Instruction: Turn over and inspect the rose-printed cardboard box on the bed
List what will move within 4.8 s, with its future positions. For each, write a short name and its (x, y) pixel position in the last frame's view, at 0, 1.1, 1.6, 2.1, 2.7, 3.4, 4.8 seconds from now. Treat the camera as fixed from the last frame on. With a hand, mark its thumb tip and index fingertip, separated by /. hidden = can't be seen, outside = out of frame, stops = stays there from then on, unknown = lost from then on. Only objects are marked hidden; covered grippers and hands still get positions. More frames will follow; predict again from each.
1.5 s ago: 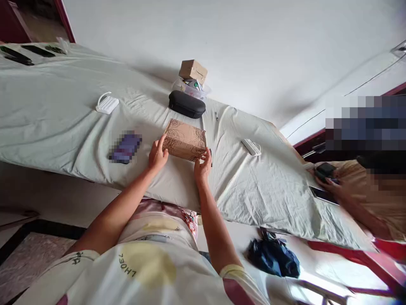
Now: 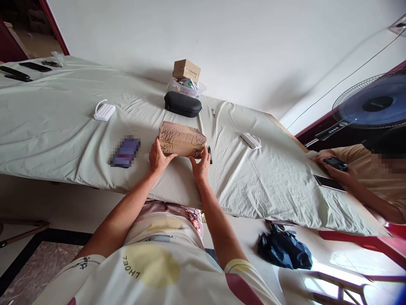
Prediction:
black marker pen: (210, 154) (210, 154) (210, 154) (210, 154) (210, 154) hidden (200, 161)
left hand: (176, 153)/(157, 136) (165, 147)/(161, 138) (163, 145)/(159, 139) (166, 146)/(158, 134) stops
right hand: (191, 155)/(204, 144) (206, 152)/(204, 155) (199, 153)/(204, 148) (197, 153)/(201, 145) (196, 151)/(200, 145) (207, 152)/(207, 147) (197, 159)/(195, 159)

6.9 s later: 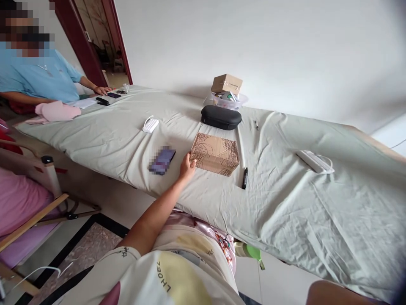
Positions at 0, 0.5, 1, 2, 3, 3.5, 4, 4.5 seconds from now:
smartphone with lit screen: (162, 160) (162, 160) (162, 160) (162, 160) (163, 164) (169, 177) (179, 175) (223, 187)
left hand: (193, 160)/(193, 154) (193, 160)/(193, 153) (191, 160)/(189, 154) (184, 167)/(181, 160) (163, 174)/(150, 164) (160, 173)/(160, 182) (171, 182)/(170, 182) (209, 196)/(213, 191)

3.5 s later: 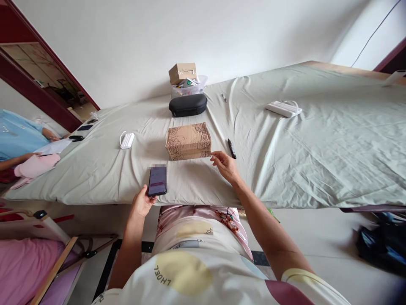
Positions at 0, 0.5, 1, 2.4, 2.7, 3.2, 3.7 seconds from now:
smartphone with lit screen: (157, 180) (162, 174) (202, 168) hidden (144, 173) stops
left hand: (148, 181)/(152, 188) (156, 185)/(159, 185) (193, 181)/(199, 175) unknown
right hand: (211, 156)/(210, 156) (205, 164)/(203, 163) (210, 197)/(203, 186) (209, 140)/(208, 135) (205, 146)/(205, 140) (205, 153)/(208, 149) (210, 152)/(212, 148)

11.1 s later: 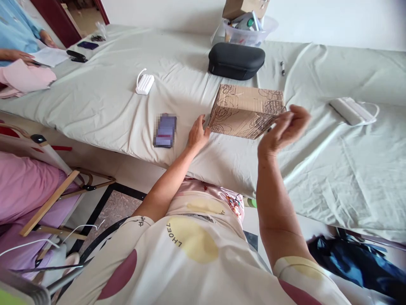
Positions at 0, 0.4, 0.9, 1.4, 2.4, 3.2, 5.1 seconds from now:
rose-printed cardboard box: (245, 111) (239, 110) (234, 104) (230, 114) (230, 115) (226, 106) (237, 109)
left hand: (206, 126)/(206, 115) (206, 127)/(206, 124) (209, 122)/(200, 107) (211, 122)/(206, 111) (224, 134)/(222, 126) (212, 126)/(209, 119) (223, 133)/(210, 109)
right hand: (293, 115)/(283, 102) (254, 126)/(256, 123) (254, 127)/(262, 116) (254, 128)/(249, 127) (255, 126)/(261, 117) (247, 127)/(242, 127) (236, 132)/(240, 125)

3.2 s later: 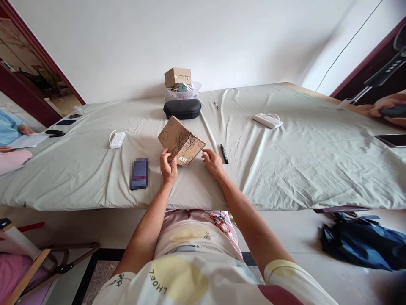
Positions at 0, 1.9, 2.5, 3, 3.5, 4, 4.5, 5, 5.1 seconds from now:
rose-printed cardboard box: (181, 141) (190, 142) (190, 140) (191, 146) (186, 148) (188, 144) (189, 145) (186, 144) (184, 142)
left hand: (174, 158)/(172, 154) (185, 161)/(171, 146) (175, 158)/(174, 146) (172, 157)/(174, 148) (177, 156)/(162, 149) (192, 166)/(187, 151) (187, 163)/(182, 152) (178, 159)/(175, 150) (175, 158)/(171, 149)
right hand: (202, 151)/(200, 152) (197, 157)/(197, 151) (212, 148)/(214, 143) (211, 149)/(213, 146) (202, 154)/(204, 151) (189, 163)/(188, 157) (210, 150)/(210, 143) (206, 150)/(207, 151) (205, 151)/(207, 151)

